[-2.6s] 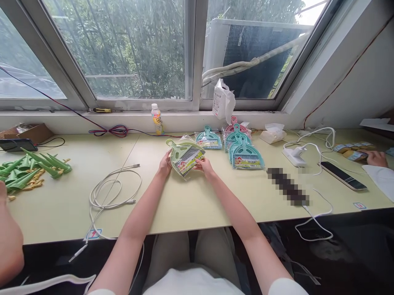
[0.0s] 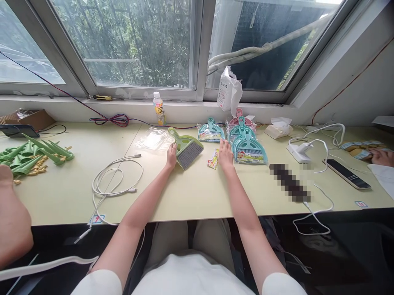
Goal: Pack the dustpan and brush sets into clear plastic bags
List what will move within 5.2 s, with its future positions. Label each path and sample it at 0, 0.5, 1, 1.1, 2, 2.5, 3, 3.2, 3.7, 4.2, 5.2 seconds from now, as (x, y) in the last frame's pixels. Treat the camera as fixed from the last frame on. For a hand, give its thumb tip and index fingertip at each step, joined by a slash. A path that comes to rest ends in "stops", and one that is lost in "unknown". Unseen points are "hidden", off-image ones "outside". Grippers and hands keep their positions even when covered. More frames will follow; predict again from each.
green dustpan: (183, 146) (199, 151) (178, 148) (183, 154) (184, 159) (199, 167) (199, 169) (199, 169) (197, 168) (196, 169) (198, 161)
green brush with gray bristles: (187, 151) (197, 159) (217, 151) (213, 157) (212, 161) (199, 172) (199, 174) (199, 174) (197, 173) (194, 174) (196, 167)
colorful label card: (214, 160) (228, 159) stops
right hand: (218, 151)/(218, 141) (198, 151)/(200, 152) (215, 139)/(215, 143) (212, 146)/(214, 149) (209, 152)/(211, 152) (195, 160)/(198, 158) (193, 162)/(196, 161) (193, 162)/(195, 161) (191, 161)/(194, 161) (190, 161)/(193, 161) (197, 152)/(198, 153)

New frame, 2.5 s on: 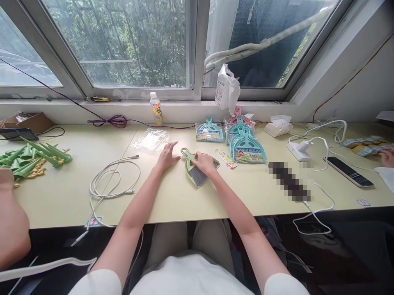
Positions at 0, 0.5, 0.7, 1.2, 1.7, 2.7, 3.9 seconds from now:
green dustpan: (197, 167) (197, 169) (196, 169) (194, 169) (193, 170) (195, 161) (179, 147)
green brush with gray bristles: (196, 172) (197, 174) (196, 174) (194, 173) (192, 174) (193, 167) (182, 151)
colorful label card: (226, 158) (226, 158) (226, 158) (226, 158) (226, 158) (226, 158) (212, 157)
left hand: (180, 156)/(180, 145) (180, 156)/(187, 153) (182, 156)/(187, 156) (180, 154)/(187, 149) (180, 156)/(188, 151) (191, 154)/(193, 151) (175, 148)/(177, 148)
right hand: (192, 160)/(195, 158) (191, 162)/(193, 161) (190, 162)/(193, 161) (188, 161)/(191, 161) (188, 161)/(191, 161) (194, 152)/(195, 153) (208, 158)/(208, 155)

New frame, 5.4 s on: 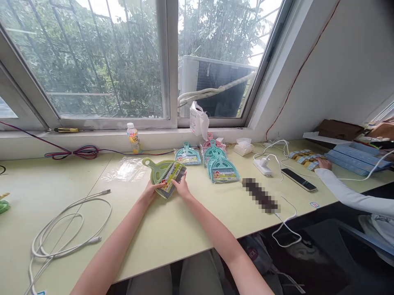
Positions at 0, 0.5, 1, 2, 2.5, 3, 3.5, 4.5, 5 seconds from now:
clear plastic bag: (126, 170) (126, 170) (126, 170) (126, 170) (129, 173) (138, 163) (150, 161) (154, 160) (161, 162)
left hand: (166, 183)/(164, 174) (167, 177)/(162, 170) (167, 184)/(165, 170) (159, 174)/(160, 171) (134, 181)/(135, 177) (141, 175)/(145, 173) (153, 174)/(148, 169) (160, 176)/(164, 173) (163, 176)/(166, 173)
right hand: (173, 177)/(185, 167) (174, 178)/(177, 175) (176, 176)/(178, 177) (177, 179)/(178, 177) (174, 180)/(176, 179) (177, 178)/(178, 178) stops

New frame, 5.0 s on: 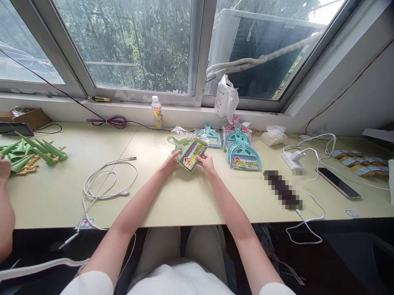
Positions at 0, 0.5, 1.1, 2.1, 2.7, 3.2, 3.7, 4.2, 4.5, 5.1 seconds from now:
green dustpan: (188, 150) (190, 148) (190, 147) (195, 147) (196, 142) (201, 140) (189, 145) (186, 148) (187, 147) (186, 150)
green brush with gray bristles: (190, 152) (192, 150) (193, 149) (196, 152) (197, 145) (203, 143) (191, 148) (187, 150) (188, 149) (187, 153)
colorful label card: (193, 156) (196, 156) (196, 155) (197, 158) (200, 150) (204, 147) (193, 152) (188, 154) (190, 154) (188, 158)
clear plastic bag: (182, 137) (183, 143) (185, 145) (191, 148) (195, 145) (201, 143) (190, 150) (186, 151) stops
left hand: (182, 151)/(185, 149) (189, 157)/(191, 154) (191, 158)/(189, 152) (192, 162)/(191, 153) (193, 156)/(198, 153) (194, 151)/(198, 152) (186, 155)/(186, 152) (181, 155)/(182, 150) (183, 157)/(185, 151) (181, 159)/(185, 153)
right hand: (194, 155)/(197, 154) (196, 156)/(198, 155) (197, 155)/(199, 154) (208, 150)/(207, 152) (204, 149)/(206, 148) (208, 148)/(211, 147) (204, 147)/(202, 152) (204, 153)/(200, 152) (204, 152)/(201, 154) (202, 155)/(201, 155)

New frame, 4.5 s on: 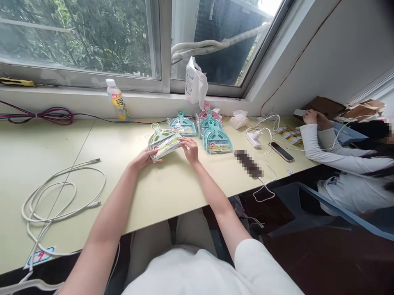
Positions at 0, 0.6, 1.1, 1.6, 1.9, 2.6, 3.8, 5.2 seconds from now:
green dustpan: (163, 140) (162, 144) (167, 137) (171, 136) (176, 134) hidden (183, 126) (183, 126)
green brush with gray bristles: (164, 143) (163, 146) (168, 141) (171, 140) (176, 138) hidden (183, 129) (183, 129)
colorful label card: (167, 147) (165, 151) (168, 147) (172, 146) (176, 144) hidden (185, 133) (185, 133)
clear plastic bag: (165, 145) (164, 148) (168, 143) (171, 141) (176, 139) hidden (183, 129) (183, 129)
teal dustpan: (217, 138) (217, 138) (217, 138) (217, 138) (217, 138) (217, 138) (217, 138) (159, 142)
teal brush with blue bristles: (217, 142) (217, 142) (217, 142) (217, 142) (217, 142) (217, 142) (217, 142) (161, 147)
colorful label card: (219, 147) (219, 147) (219, 147) (219, 147) (219, 147) (219, 147) (219, 147) (164, 153)
clear plastic bag: (218, 143) (218, 143) (218, 143) (218, 143) (218, 143) (218, 143) (218, 143) (163, 150)
left hand: (160, 151)/(161, 145) (158, 154)/(161, 147) (162, 151)/(156, 137) (160, 148)/(151, 136) (159, 144)/(153, 138) (156, 143)/(159, 144) (161, 149)/(163, 149) (153, 143)/(153, 142)
right hand: (181, 144)/(178, 146) (179, 147)/(178, 147) (181, 145)/(181, 141) (183, 146)/(183, 142) (188, 144)/(190, 139) unknown

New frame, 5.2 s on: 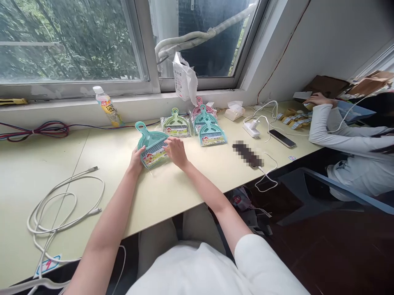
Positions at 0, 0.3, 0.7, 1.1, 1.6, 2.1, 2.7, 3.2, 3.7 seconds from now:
teal dustpan: (152, 144) (149, 142) (155, 143) (156, 150) (163, 140) (157, 145) (150, 145) (165, 143) hidden
teal brush with blue bristles: (155, 148) (151, 146) (157, 146) (158, 152) (165, 143) (159, 148) (153, 150) (162, 153) (172, 152)
colorful label card: (157, 155) (155, 152) (159, 152) (163, 155) (168, 147) (162, 152) (188, 153) stops
clear plastic bag: (155, 152) (153, 150) (156, 149) (132, 150) (123, 130) (111, 145) stops
left hand: (146, 146)/(147, 144) (139, 144)/(144, 144) (139, 142)/(149, 143) (120, 143)/(129, 142) (129, 147)/(132, 145) (144, 146)/(152, 148) (138, 144)/(142, 145) (159, 150)/(160, 146) unknown
right hand: (164, 148)/(163, 146) (162, 150)/(163, 155) (164, 147)/(167, 148) (166, 150)/(169, 149) (175, 145)/(176, 144) (170, 147)/(171, 146) (193, 149)/(192, 148) (162, 148)/(164, 145) (167, 141)/(169, 145)

